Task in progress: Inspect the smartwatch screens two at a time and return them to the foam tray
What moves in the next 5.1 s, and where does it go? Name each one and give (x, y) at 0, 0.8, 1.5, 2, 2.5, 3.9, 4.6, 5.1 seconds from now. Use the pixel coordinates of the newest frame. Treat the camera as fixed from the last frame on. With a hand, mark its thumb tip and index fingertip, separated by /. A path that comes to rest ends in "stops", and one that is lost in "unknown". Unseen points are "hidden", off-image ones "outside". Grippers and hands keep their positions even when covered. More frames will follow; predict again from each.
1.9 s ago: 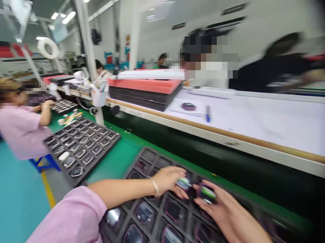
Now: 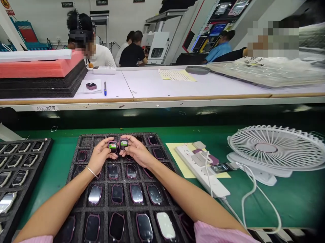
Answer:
purple smartwatch: (113, 146) (114, 148) (114, 147) (109, 153) (96, 172) (113, 136) stops
purple smartwatch: (123, 144) (125, 145) (124, 144) (135, 166) (153, 202) (127, 135) stops
right hand: (124, 149)/(121, 138) (123, 147)/(122, 140) (123, 150)/(121, 139) (135, 181)/(125, 148) outside/(140, 189) (127, 142)/(124, 128) stops

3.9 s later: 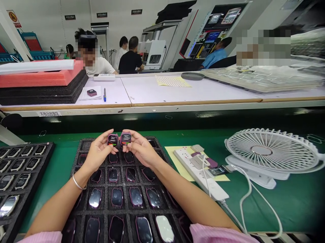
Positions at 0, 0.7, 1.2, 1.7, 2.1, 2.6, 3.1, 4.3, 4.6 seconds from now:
purple smartwatch: (113, 140) (112, 140) (113, 140) (112, 140) (112, 140) (114, 140) (116, 143) (112, 135) (110, 121)
purple smartwatch: (126, 138) (125, 138) (125, 138) (125, 139) (125, 139) (126, 139) (129, 139) (125, 134) (125, 120)
left hand: (115, 145)/(113, 130) (117, 146)/(114, 131) (117, 147)/(114, 132) (117, 148)/(113, 132) (117, 147)/(113, 132) (116, 146)/(114, 131) (116, 144)/(117, 133) (112, 140)/(112, 124) (113, 129)/(110, 108)
right hand: (126, 145)/(123, 132) (126, 146)/(123, 132) (126, 146)/(123, 132) (126, 146)/(122, 132) (125, 146)/(122, 132) (125, 146)/(123, 132) (126, 142)/(125, 133) (128, 130)/(123, 126) (127, 123)/(122, 111)

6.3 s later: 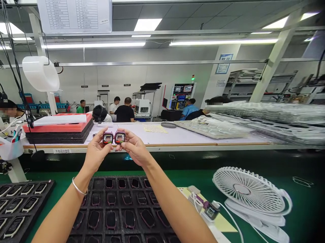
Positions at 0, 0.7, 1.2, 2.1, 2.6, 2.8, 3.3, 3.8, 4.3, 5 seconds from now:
purple smartwatch: (108, 138) (109, 170) (110, 185) (111, 193) (112, 193) (111, 193) (112, 192) (106, 187) (90, 183) (87, 183)
purple smartwatch: (120, 138) (120, 169) (120, 182) (120, 190) (121, 191) (122, 190) (122, 191) (116, 188) (98, 182) (98, 182)
left hand: (114, 144)/(107, 127) (114, 178)/(111, 160) (114, 187)/(112, 176) (113, 194)/(112, 184) (109, 189)/(111, 184) (109, 187)/(111, 182) (110, 187)/(112, 183) (109, 193)/(107, 179) (89, 187)/(90, 175) (116, 188)/(112, 182)
right hand: (120, 144)/(118, 130) (122, 178)/(117, 162) (121, 185)/(118, 176) (121, 197)/(119, 185) (121, 186)/(119, 185) (122, 183)/(120, 184) (121, 187)/(119, 185) (117, 195)/(115, 182) (97, 188)/(96, 177) (123, 189)/(122, 183)

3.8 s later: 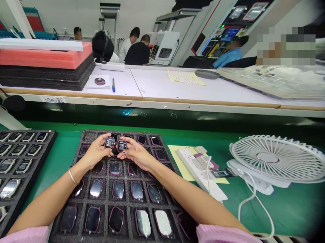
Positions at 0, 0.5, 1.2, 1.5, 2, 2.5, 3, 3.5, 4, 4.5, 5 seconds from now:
purple smartwatch: (110, 142) (92, 136) (88, 136) stops
purple smartwatch: (122, 146) (100, 136) stops
purple smartwatch: (114, 137) (115, 137) (116, 138) (117, 135) (110, 142) (111, 145) (111, 148) stops
purple smartwatch: (127, 137) (127, 137) (128, 139) (128, 138) (121, 148) (124, 148) (125, 149) stops
left hand: (114, 150)/(111, 135) (91, 140)/(91, 129) (120, 142)/(116, 136) (120, 135)/(116, 135) (117, 146)/(114, 138) (115, 149)/(115, 139) (117, 150)/(114, 142) stops
right hand: (123, 152)/(120, 138) (99, 142)/(98, 131) (127, 143)/(126, 137) (128, 141)/(128, 138) (123, 149)/(119, 140) (127, 151)/(121, 141) (129, 151)/(121, 141) stops

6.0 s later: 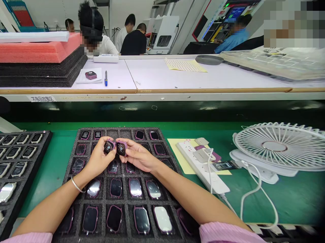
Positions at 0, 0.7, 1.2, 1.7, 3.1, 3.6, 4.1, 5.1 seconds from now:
purple smartwatch: (108, 146) (110, 144) (114, 144) (114, 146) (116, 147) (115, 148) (114, 147) (111, 146)
purple smartwatch: (121, 148) (123, 142) (126, 143) (126, 145) (128, 146) (127, 145) (126, 146) (125, 141)
left hand: (115, 148)/(113, 140) (110, 138)/(112, 139) (115, 147)/(114, 136) (115, 148)/(114, 140) (114, 143)/(116, 140) (116, 148)/(117, 141) (117, 147)/(115, 140) (118, 152)/(113, 137)
right hand: (125, 151)/(117, 141) (127, 139)/(121, 135) (126, 146)/(122, 136) (125, 146)/(122, 139) (127, 141)/(123, 139) (125, 145)/(123, 139) (125, 147)/(122, 140) (125, 145)/(124, 133)

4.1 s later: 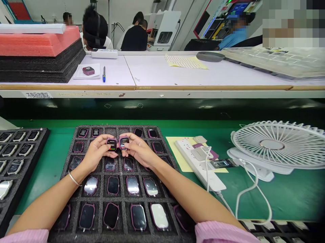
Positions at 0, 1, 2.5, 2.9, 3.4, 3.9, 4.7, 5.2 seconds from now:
purple smartwatch: (112, 144) (109, 143) (113, 151) (107, 132) (112, 133) (113, 135) stops
purple smartwatch: (124, 143) (123, 138) (173, 200) (127, 135) stops
left hand: (114, 144)/(113, 138) (116, 150)/(111, 134) (120, 173)/(120, 129) (116, 139)/(110, 122) (115, 139)/(113, 124) (116, 140)/(114, 127) (119, 143)/(115, 128) (117, 144)/(115, 128)
right hand: (123, 144)/(120, 137) (123, 143)/(122, 130) (154, 218)/(160, 183) (129, 139)/(125, 127) (127, 141)/(124, 128) (128, 142)/(124, 129) (129, 145)/(124, 128) (129, 145)/(125, 128)

